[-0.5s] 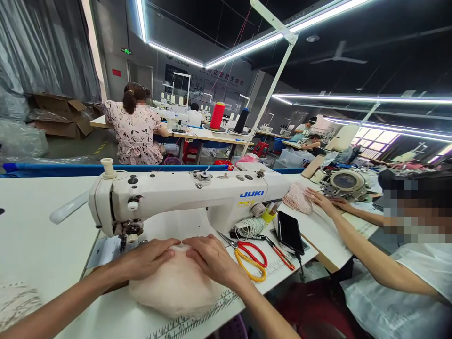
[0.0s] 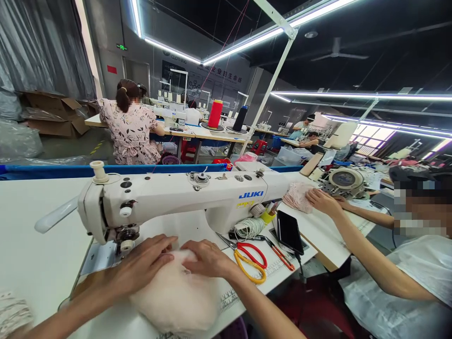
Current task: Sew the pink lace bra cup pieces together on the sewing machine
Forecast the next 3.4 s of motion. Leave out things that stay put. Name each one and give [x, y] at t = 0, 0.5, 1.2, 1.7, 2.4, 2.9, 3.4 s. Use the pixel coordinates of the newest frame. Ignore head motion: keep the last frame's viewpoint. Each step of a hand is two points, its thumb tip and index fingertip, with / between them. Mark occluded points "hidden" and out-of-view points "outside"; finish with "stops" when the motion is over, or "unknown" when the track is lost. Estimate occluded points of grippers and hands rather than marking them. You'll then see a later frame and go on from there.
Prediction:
stack of pale pink fabric cup pieces: [178, 294] [180, 297] [177, 299] [174, 295] [169, 291] [175, 240] [184, 236]
right hand: [185, 267]/[181, 254] [194, 273]/[195, 283] [204, 287]/[202, 275] [217, 297]/[200, 288] [170, 269]/[169, 246] [198, 227]/[204, 226] [202, 234]/[203, 223]

